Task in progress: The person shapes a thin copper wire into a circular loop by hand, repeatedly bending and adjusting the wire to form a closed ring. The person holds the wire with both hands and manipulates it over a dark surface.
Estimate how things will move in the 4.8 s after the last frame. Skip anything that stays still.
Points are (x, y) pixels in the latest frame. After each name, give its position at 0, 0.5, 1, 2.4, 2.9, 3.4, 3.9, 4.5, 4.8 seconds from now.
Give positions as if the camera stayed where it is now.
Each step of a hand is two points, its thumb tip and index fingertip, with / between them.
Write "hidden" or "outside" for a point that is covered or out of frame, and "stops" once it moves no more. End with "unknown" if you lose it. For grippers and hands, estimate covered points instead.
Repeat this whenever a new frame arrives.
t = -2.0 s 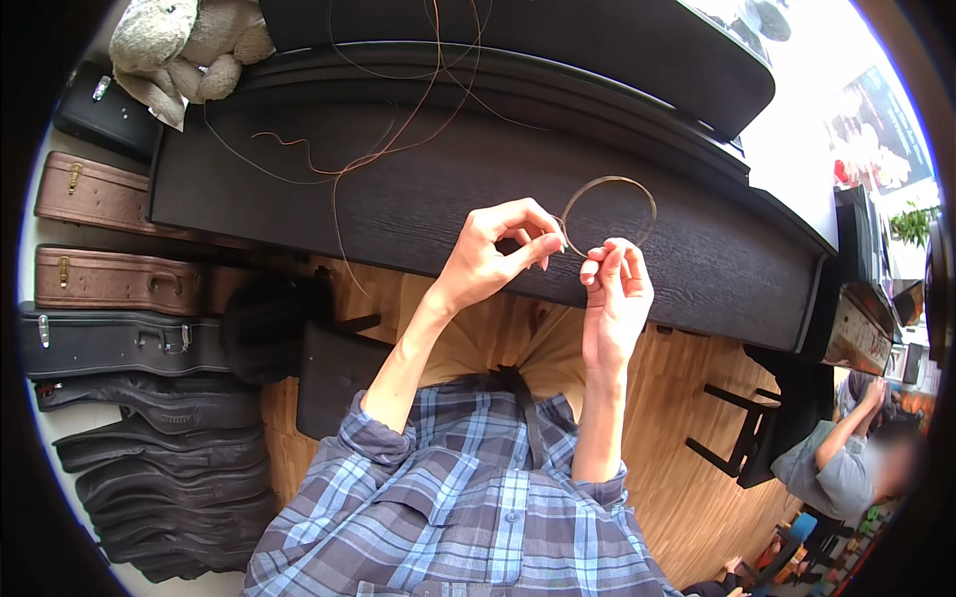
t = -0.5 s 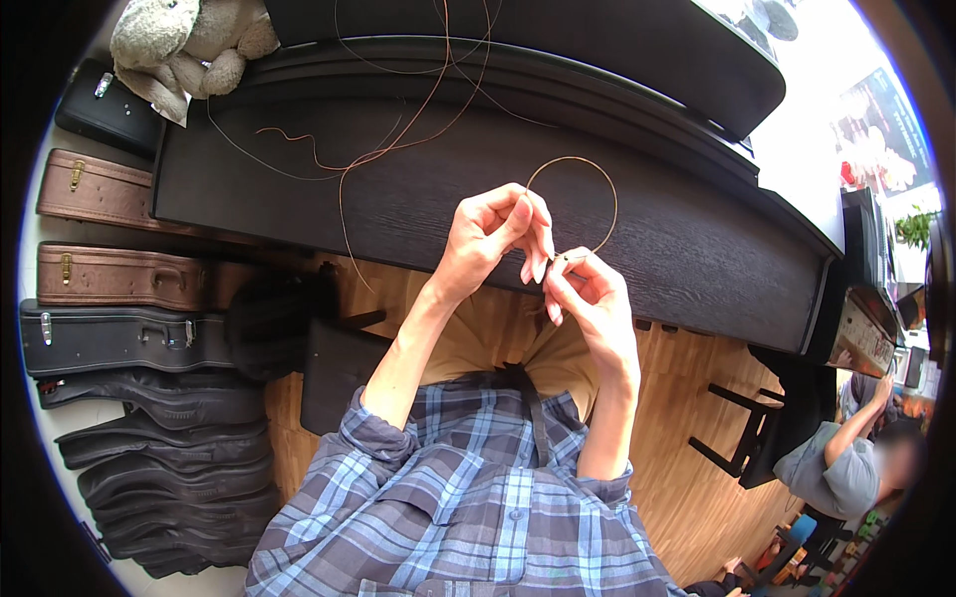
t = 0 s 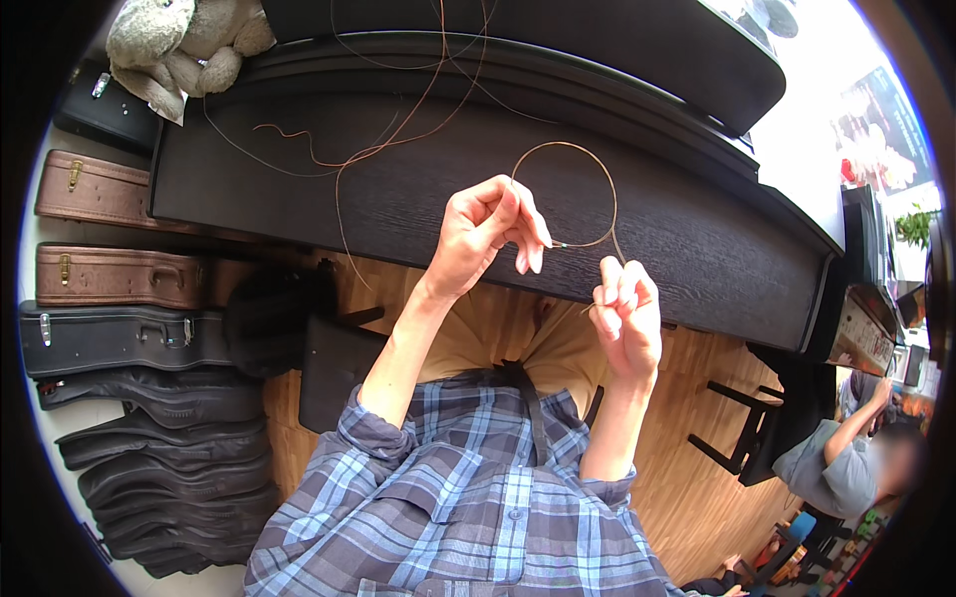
coiled bronze wire ring: (565, 196) (585, 198) (577, 205) (505, 261) (584, 217) (583, 209) (578, 213) (566, 217) (579, 207)
left hand: (506, 188)/(528, 217) (554, 230)/(563, 240) (562, 253)/(566, 258) (538, 223)/(548, 230) (540, 219)/(549, 223) (545, 226)/(548, 223) (543, 230)/(537, 228) (551, 240)/(540, 235) (552, 239)/(543, 233)
right hand: (628, 296)/(621, 301) (654, 252)/(644, 241) (606, 231)/(614, 225) (556, 282)/(603, 238) (588, 281)/(617, 258) (564, 285)/(611, 238) (557, 276)/(592, 248) (569, 275)/(578, 266) (565, 277)/(568, 256)

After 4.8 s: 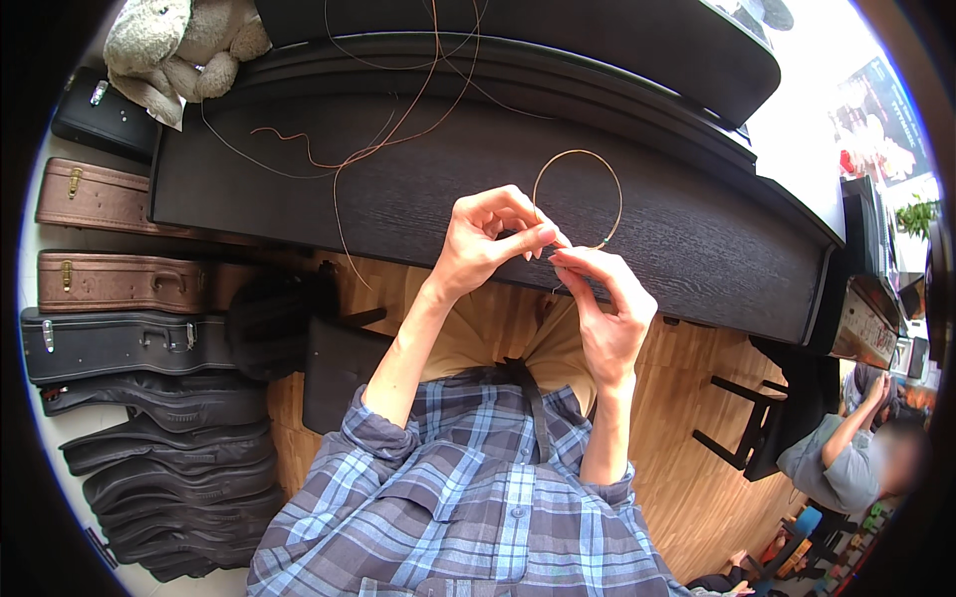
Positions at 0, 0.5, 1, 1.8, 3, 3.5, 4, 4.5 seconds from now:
coiled bronze wire ring: (577, 201) (597, 213) (600, 216) (586, 217) (538, 230) (537, 223) (537, 229) (543, 230)
right hand: (564, 272)/(566, 251) (576, 261)/(581, 247) (577, 248)/(584, 237) (554, 267)/(572, 258) (557, 259)/(574, 255) (559, 233)/(562, 235) (565, 230)/(563, 229) (568, 243)/(565, 232)

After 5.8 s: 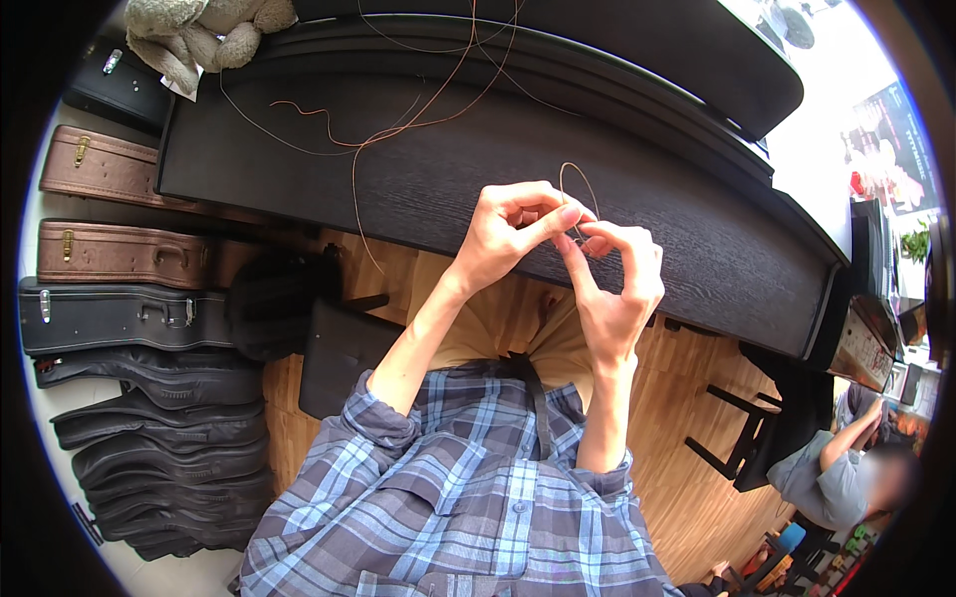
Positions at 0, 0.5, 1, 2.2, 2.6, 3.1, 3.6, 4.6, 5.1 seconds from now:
coiled bronze wire ring: (580, 204) (562, 216) (558, 218) (625, 210) (633, 211) (648, 219) (768, 249) (778, 258) (778, 258)
long copper wire with ball end: (414, 119) (414, 119) (414, 119) (414, 119) (414, 119) (414, 119) (414, 119) (414, 119) (451, 98)
left hand: (576, 215)/(580, 218) (576, 223)/(579, 225) (576, 215)/(584, 225) (583, 216)/(574, 177) (589, 244)/(595, 170) (606, 247)/(624, 182) (623, 258)/(635, 194) (456, 96)/(437, 83) (448, 113)/(439, 111)
right hand: (562, 244)/(585, 231) (576, 241)/(590, 241) (579, 245)/(588, 241) (613, 245)/(615, 230) (637, 261)/(691, 207) (629, 254)/(684, 203) (733, 261)/(783, 254) (880, 415)/(891, 397) unknown

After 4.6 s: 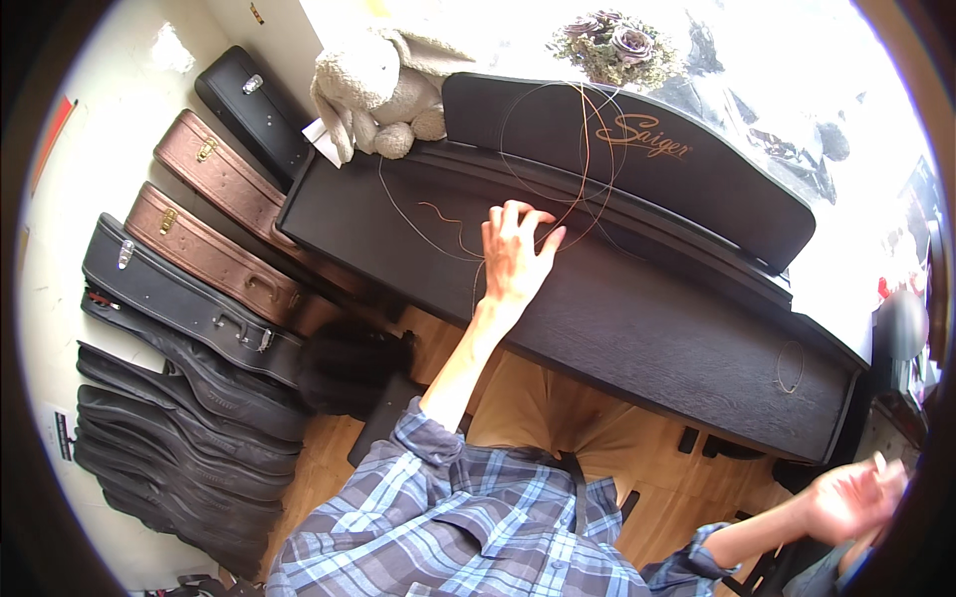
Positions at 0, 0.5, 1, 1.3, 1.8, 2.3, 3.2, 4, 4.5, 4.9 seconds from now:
long copper wire with ball end: (563, 218) (562, 234) (556, 244) (566, 242) (618, 270) (693, 211) (699, 281) (691, 308) (689, 314) (695, 319)
left hand: (559, 232)/(547, 219) (552, 245)/(546, 243) (537, 255)/(536, 253) (544, 262)/(546, 259) (560, 310)/(564, 303) (552, 294)/(543, 261) (740, 517)/(750, 505) (748, 484)/(762, 469) (751, 480)/(768, 466) (762, 489)/(783, 474)

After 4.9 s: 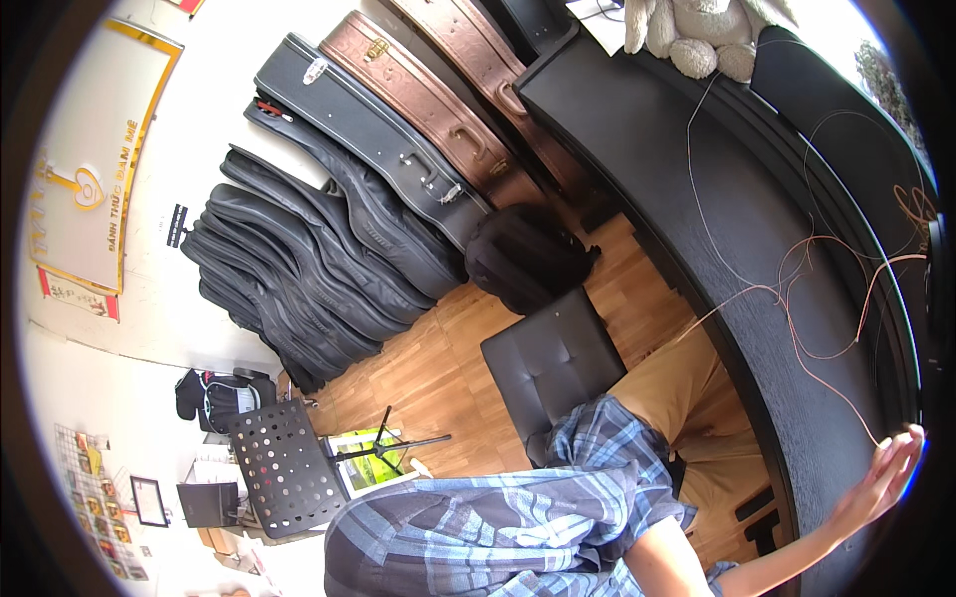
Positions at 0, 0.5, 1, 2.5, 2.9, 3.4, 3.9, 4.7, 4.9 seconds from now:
long copper wire with ball end: (862, 422) hidden hidden (836, 457) (788, 463) (782, 520) (783, 560) stops
thin silver wire: (714, 251) (714, 251) (714, 251) (714, 251) (714, 251) (714, 251) (714, 251) (714, 251) (686, 209)

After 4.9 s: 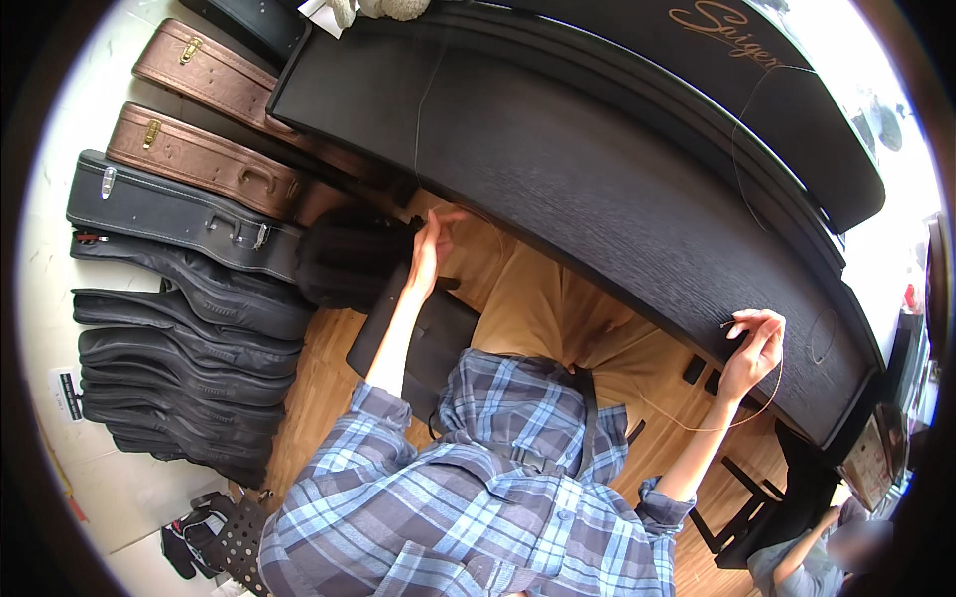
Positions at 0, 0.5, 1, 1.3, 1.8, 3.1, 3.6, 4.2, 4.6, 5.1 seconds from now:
long copper wire with ball end: (747, 421) (748, 414) (735, 418) (728, 420) (722, 422) (740, 423) (739, 420) (685, 387) (585, 431) (810, 217)
copper wire with kinked end: hidden (438, 186) (261, 145) outside (439, 104) hidden hidden (462, 383) (503, 375) outside
thin silver wire: (417, 149) (332, 133) outside outside (488, 161) hidden (424, 293) (437, 231) (422, 301) (695, 73)
left hand: (437, 211)/(461, 216) (343, 192)/(358, 225) unknown
right hand: (776, 321)/(754, 316) (773, 316)/(748, 316) (765, 312)/(741, 315) (762, 311)/(739, 314) (758, 312)/(735, 313) (767, 313)/(745, 316) (771, 314)/(748, 317) (598, 304)/(567, 291) (603, 309)/(603, 349) unknown

